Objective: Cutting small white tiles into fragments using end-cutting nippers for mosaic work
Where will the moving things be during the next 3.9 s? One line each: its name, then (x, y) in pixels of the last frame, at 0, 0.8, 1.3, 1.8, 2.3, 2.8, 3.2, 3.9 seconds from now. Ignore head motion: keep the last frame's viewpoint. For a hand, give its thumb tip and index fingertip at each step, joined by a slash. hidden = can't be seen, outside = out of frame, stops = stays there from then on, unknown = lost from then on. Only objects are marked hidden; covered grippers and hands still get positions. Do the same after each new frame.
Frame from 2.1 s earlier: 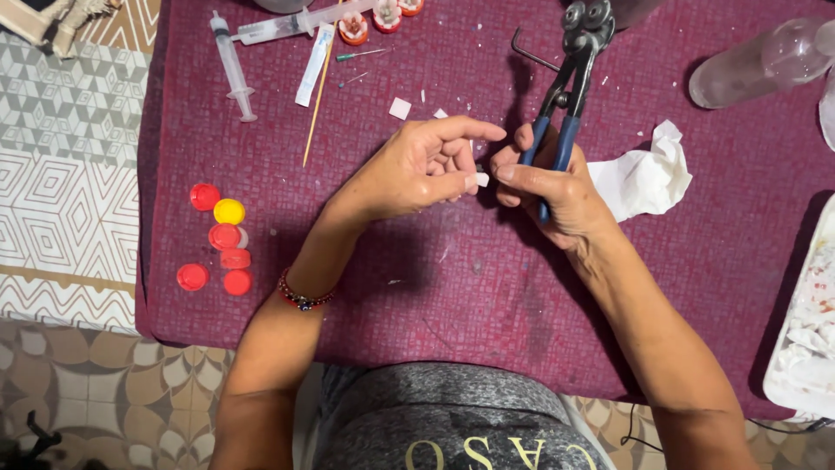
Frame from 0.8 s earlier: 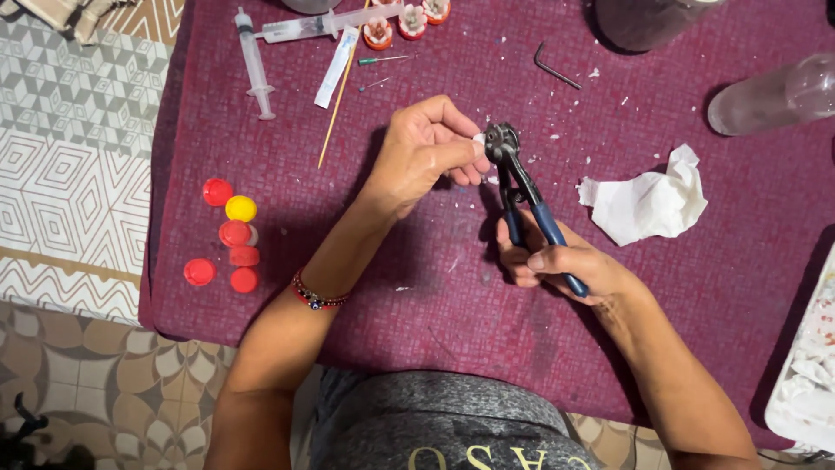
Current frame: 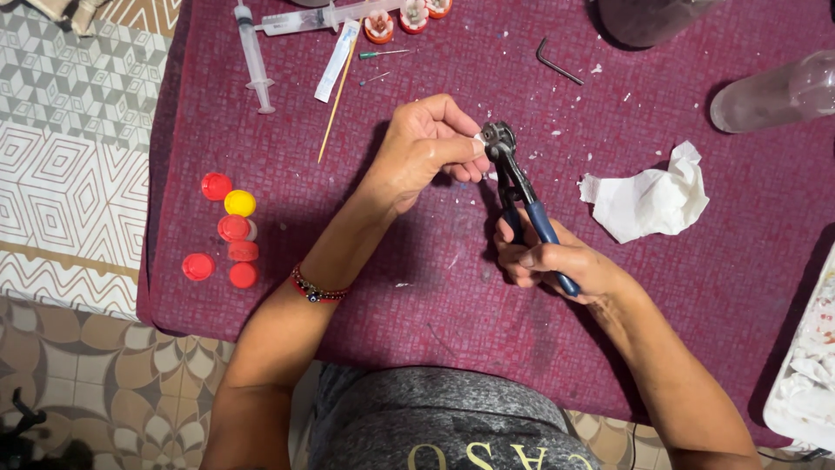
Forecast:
right hand: (523, 265)/(505, 242) (520, 268)/(500, 240) (538, 269)/(505, 246) (525, 269)/(495, 244) (514, 262)/(500, 243) (542, 272)/(491, 243) (541, 281)/(488, 249) (535, 280)/(492, 247)

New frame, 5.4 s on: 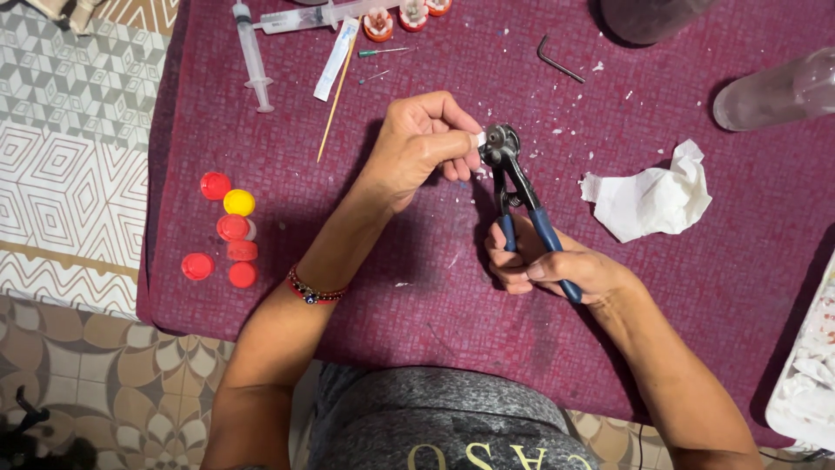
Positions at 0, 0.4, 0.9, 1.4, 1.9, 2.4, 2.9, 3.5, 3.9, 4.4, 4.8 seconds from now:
right hand: (533, 284)/(491, 249) (517, 273)/(496, 250) (545, 281)/(490, 251) (529, 284)/(489, 250) (523, 287)/(490, 248) (536, 279)/(495, 245) (543, 282)/(494, 252) (533, 275)/(506, 251) (525, 265)/(509, 249) (548, 279)/(499, 249) (538, 285)/(494, 251)

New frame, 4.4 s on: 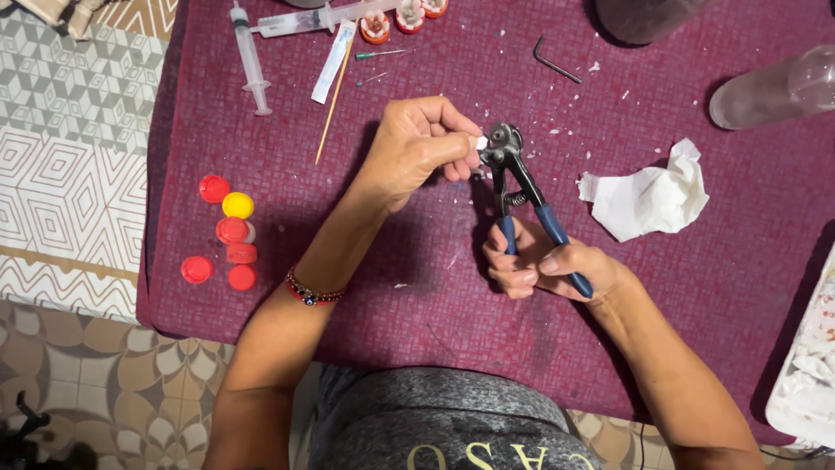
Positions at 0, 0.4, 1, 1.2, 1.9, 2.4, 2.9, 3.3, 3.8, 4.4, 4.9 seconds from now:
blue-handled tile nippers: (528, 191) (524, 194) (526, 192) (525, 192) (594, 120) (591, 124) (589, 125) (595, 121) (609, 118) (533, 173) (523, 181)
small white tile piece: (481, 142) (480, 142) (482, 140) (482, 141) (500, 183) (510, 196) (512, 195) (500, 149) (482, 115) (478, 121) (479, 131)
left hand: (473, 144)/(480, 132) (472, 144)/(479, 132) (477, 140)/(481, 130) (476, 143)/(481, 131) (494, 188)/(503, 176) (506, 198)/(515, 176) (508, 197)/(521, 167) (494, 154)/(512, 133) (482, 127)/(486, 100) (481, 129)/(481, 111) (483, 137)/(479, 122)
right hand: (547, 278)/(497, 249) (537, 285)/(492, 251) (541, 281)/(487, 250) (540, 282)/(484, 249) (508, 185)/(535, 160) (518, 197)/(535, 165) (516, 201)/(531, 166) (518, 192)/(537, 161) (538, 191)/(550, 154) (532, 251)/(494, 223) (529, 260)/(487, 233)

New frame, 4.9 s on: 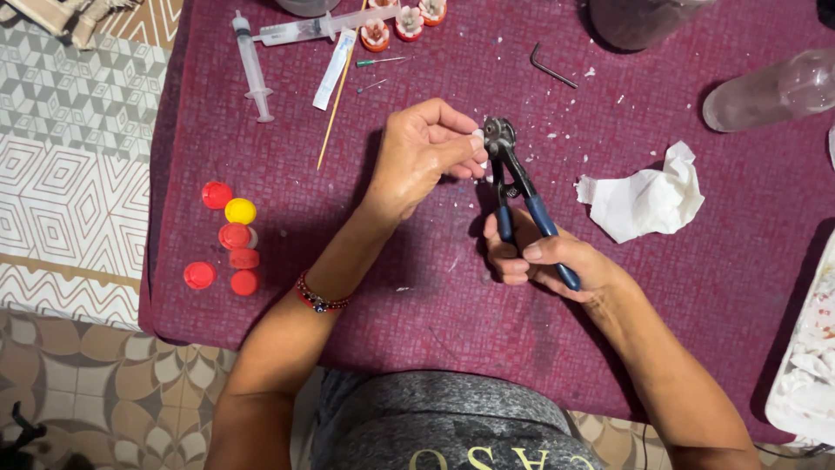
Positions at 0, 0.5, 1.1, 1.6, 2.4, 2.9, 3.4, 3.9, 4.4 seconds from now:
right hand: (529, 262)/(487, 236) (529, 263)/(487, 236) (521, 267)/(488, 237) (520, 267)/(492, 239) (508, 271)/(485, 238) stops

